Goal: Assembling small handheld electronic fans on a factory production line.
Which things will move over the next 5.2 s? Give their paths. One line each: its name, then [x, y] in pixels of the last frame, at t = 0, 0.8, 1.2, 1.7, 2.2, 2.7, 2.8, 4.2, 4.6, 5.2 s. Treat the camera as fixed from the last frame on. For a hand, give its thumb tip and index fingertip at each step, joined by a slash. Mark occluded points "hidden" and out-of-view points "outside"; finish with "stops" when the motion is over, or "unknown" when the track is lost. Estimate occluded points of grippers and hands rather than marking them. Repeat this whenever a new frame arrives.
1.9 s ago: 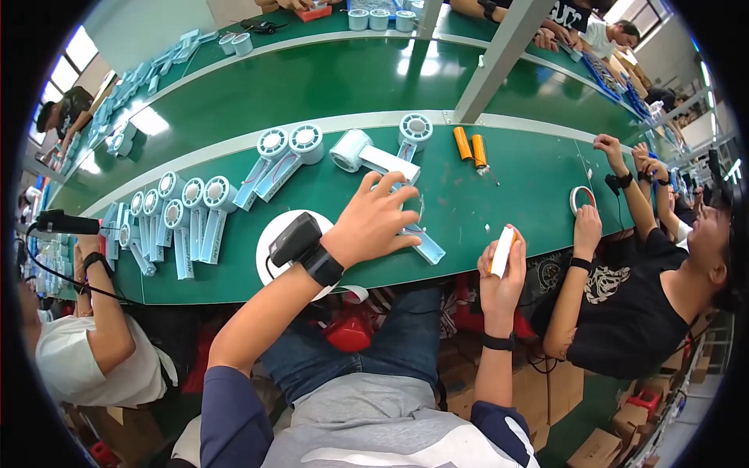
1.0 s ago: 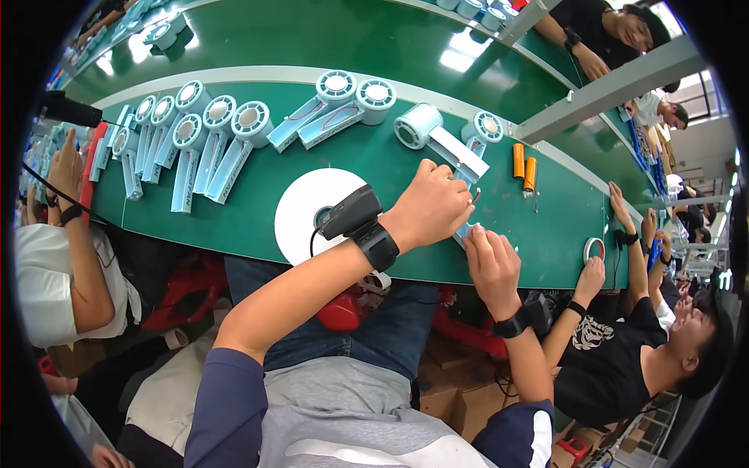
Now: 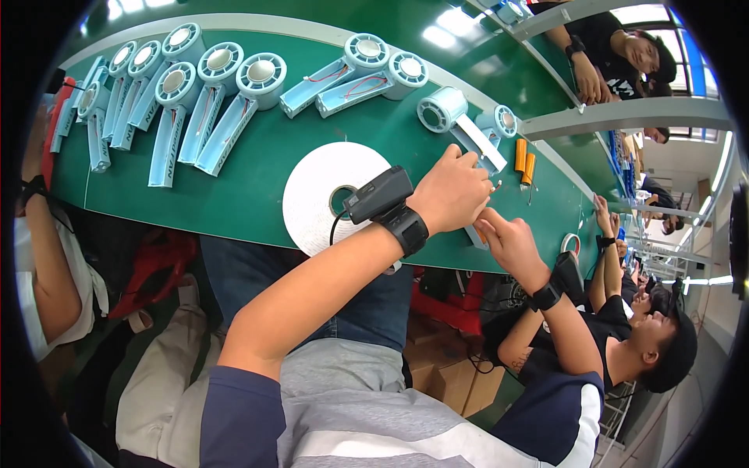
light blue fan housing: [474, 234] [504, 217] [519, 209] [527, 222] [553, 207] [661, 135] [558, 6] [546, 76] stops
orange battery: hidden hidden hidden hidden hidden [664, 146] [567, 11] [566, 76] stops
orange battery: [529, 168] [529, 168] [529, 168] [529, 168] [529, 168] [529, 168] [529, 168] [430, 392] [444, 291] [432, 316]
white foam tape roll: [342, 201] [342, 201] [342, 201] [342, 201] [342, 201] [342, 201] [342, 201] [280, 197] [214, 217] [319, 282]
left hand: [483, 196]/[475, 192] [494, 188]/[482, 187] [494, 193]/[483, 193] [502, 196]/[488, 193] [491, 196]/[489, 190] [545, 115]/[552, 100] [482, 9]/outside [334, 333]/[288, 294] [295, 330]/[210, 282] [321, 393]/[317, 372]
right hand: [482, 222]/[478, 221] [486, 211]/[494, 210] [488, 220]/[495, 214] [485, 223]/[489, 218] [500, 205]/[499, 206] [580, 188]/[583, 181] [566, 180]/[566, 172] [438, 431]/[415, 417] [488, 309]/[464, 282] [425, 378]/[427, 355]

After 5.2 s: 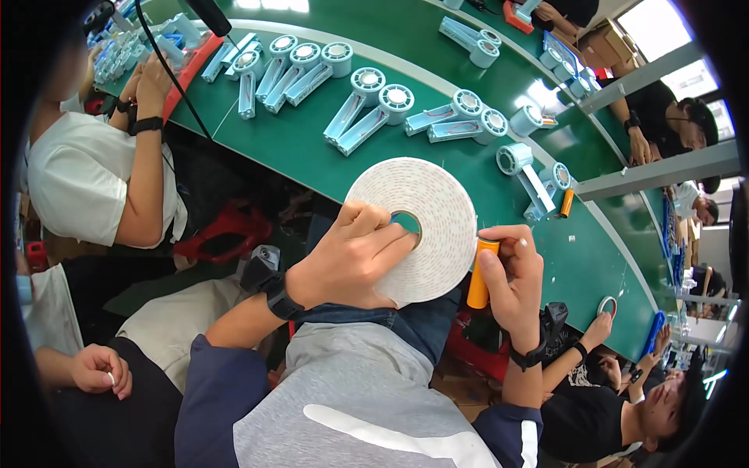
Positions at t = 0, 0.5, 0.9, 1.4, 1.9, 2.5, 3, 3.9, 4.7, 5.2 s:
orange battery: [481, 274] [615, 225] [568, 246] [523, 257] [441, 200] [450, 199] [439, 188] [419, 170] [481, 51] [481, 51]
orange battery: [566, 202] [566, 202] [566, 202] [566, 202] [566, 202] [566, 202] [566, 202] [566, 202] [562, 220] [498, 240]
white foam tape roll: [408, 229] [469, 225] stops
light blue fan housing: [523, 171] [523, 171] [523, 171] [411, 189] [406, 196] [388, 187] [397, 189] [406, 158] [525, 84] [525, 84]
left hand: [392, 292]/[411, 243] [480, 257]/[485, 219] [545, 164]/[566, 147] [416, 172]/[417, 166] [375, 183]/[370, 182] [388, 185]/[386, 184] [382, 164]/[378, 165] [388, 167]/[397, 139] [502, 142]/[509, 130] [490, 280]/[473, 279]
right hand: [480, 253]/[483, 237] [634, 213]/[627, 211] [588, 238]/[583, 232] [551, 241]/[545, 228] [452, 195]/[460, 183] [460, 195]/[469, 183] [400, 199]/[395, 181] [432, 161]/[432, 145] [580, 222]/[588, 212] [527, 238]/[525, 226]

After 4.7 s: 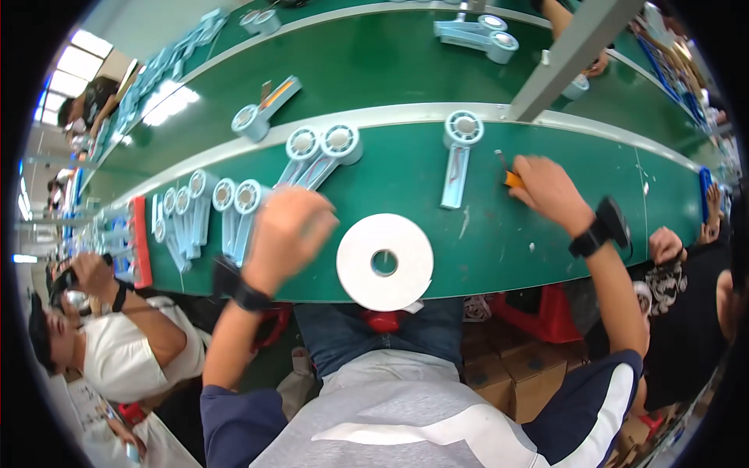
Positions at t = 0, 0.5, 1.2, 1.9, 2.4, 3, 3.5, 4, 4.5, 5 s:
orange battery: [514, 180] [422, 275] [521, 267] [473, 247] [476, 260] [479, 253] [505, 253] [508, 288] [460, 257] [512, 252]
white foam tape roll: [384, 262] [384, 262] [384, 262] [384, 262] [384, 262] [384, 262] [429, 227] [427, 252] [385, 261] [424, 272]
light blue fan housing: [489, 44] [489, 44] [543, 84] [454, 52] [303, 321] [288, 259] stops
light blue fan housing: [482, 26] [482, 26] [534, 61] [417, 30] [259, 300] [263, 259] stops
left hand: [320, 218]/[314, 205] [406, 338]/[394, 339] [524, 83]/[515, 55] [409, 101]/[377, 53] [268, 391]/[227, 360] [333, 320]/[316, 301] [424, 300]/[441, 260] [417, 338]/[436, 301] [394, 359]/[394, 330] [381, 336]/[369, 306]
right hand: [515, 194]/[519, 175] [403, 301]/[402, 283] [520, 243]/[521, 227] [452, 248]/[435, 228] [448, 272]/[430, 254] [466, 259]/[470, 238] [500, 260]/[497, 239] [514, 296]/[507, 278] [486, 256]/[481, 253] [530, 265]/[522, 245]

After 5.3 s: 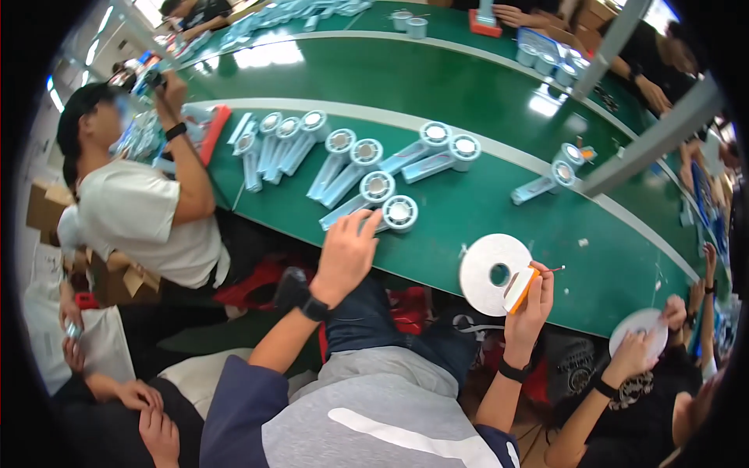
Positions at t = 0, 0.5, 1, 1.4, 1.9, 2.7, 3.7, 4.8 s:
orange battery: [522, 290] [473, 296] [471, 308] [446, 246] [427, 243] hidden [441, 68] [466, 89]
white foam tape roll: [497, 275] [497, 275] [497, 275] [497, 275] [497, 275] [497, 275] [497, 275] [432, 222]
light blue fan housing: [389, 218] [398, 223] [404, 217] [407, 237] [407, 245] [395, 247] [424, 76] [450, 97]
left hand: [373, 243]/[374, 214] [399, 264]/[403, 245] [390, 231]/[390, 219] [387, 242]/[383, 239] [386, 251]/[380, 245] [375, 249]/[374, 237] [438, 81]/[411, 67] [436, 273]/[431, 229]
right hand: [541, 275]/[534, 263] [490, 282]/[483, 270] [484, 295]/[479, 283] [454, 247]/[461, 230] [418, 243]/[419, 228] [393, 255]/[382, 244] [553, 205]/[556, 196] [519, 259]/[518, 255]

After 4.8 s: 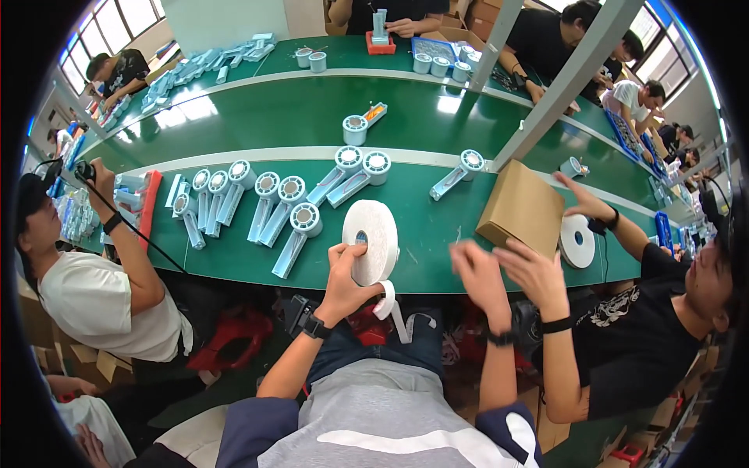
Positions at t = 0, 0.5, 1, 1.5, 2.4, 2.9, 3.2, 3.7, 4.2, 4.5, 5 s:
white foam tape roll: [370, 243] [354, 249] [377, 244] [374, 242] [378, 234] stops
light blue fan housing: [462, 170] [462, 170] [462, 153] [457, 144] [455, 181] stops
left hand: [383, 288]/[368, 250] [375, 284]/[370, 250] [390, 281]/[387, 244] [394, 275]/[390, 237] [378, 278]/[377, 250] [382, 272]/[382, 251] [384, 271]/[384, 251] [383, 266]/[385, 250] [386, 263]/[388, 248] [385, 265]/[387, 251] [393, 264]/[397, 249]
right hand: [455, 255]/[454, 252] [506, 209]/[508, 211] [468, 179]/[472, 183] [467, 167]/[477, 171] [479, 272]/[488, 262] [501, 262]/[516, 249] [504, 254]/[516, 242] [511, 234]/[533, 218] [514, 237]/[528, 222] stops

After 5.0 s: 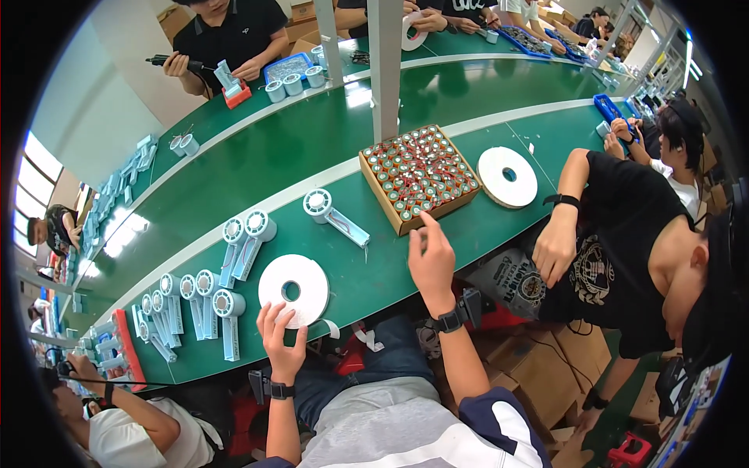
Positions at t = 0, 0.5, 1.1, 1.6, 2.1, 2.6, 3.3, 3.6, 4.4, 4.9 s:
white foam tape roll: [293, 291] [293, 291] [293, 291] [293, 291] [293, 291] [293, 291] [293, 291] [302, 306] [315, 313] [323, 333]
bunch of orange batteries: hidden hidden hidden hidden [420, 188] [318, 224] [324, 239] stops
orange battery: hidden hidden hidden hidden hidden hidden [345, 237] [348, 236] [370, 286] [343, 318]
left hand: [301, 325]/[294, 313] [414, 202]/[406, 179] [423, 192]/[416, 182] [413, 193]/[417, 181] [404, 164]/[396, 154] [298, 194]/[289, 181] [302, 236]/[291, 229] [298, 310]/[281, 292] [318, 359]/[299, 329] [323, 375]/[304, 346]
right hand: [413, 234]/[420, 215] [427, 246]/[431, 239] [431, 244]/[435, 237] [431, 245]/[435, 238] [430, 246]/[434, 240] [432, 250]/[435, 242] [371, 264]/[375, 253] [359, 242]/[352, 222] [375, 287]/[370, 265] [335, 302]/[332, 291]

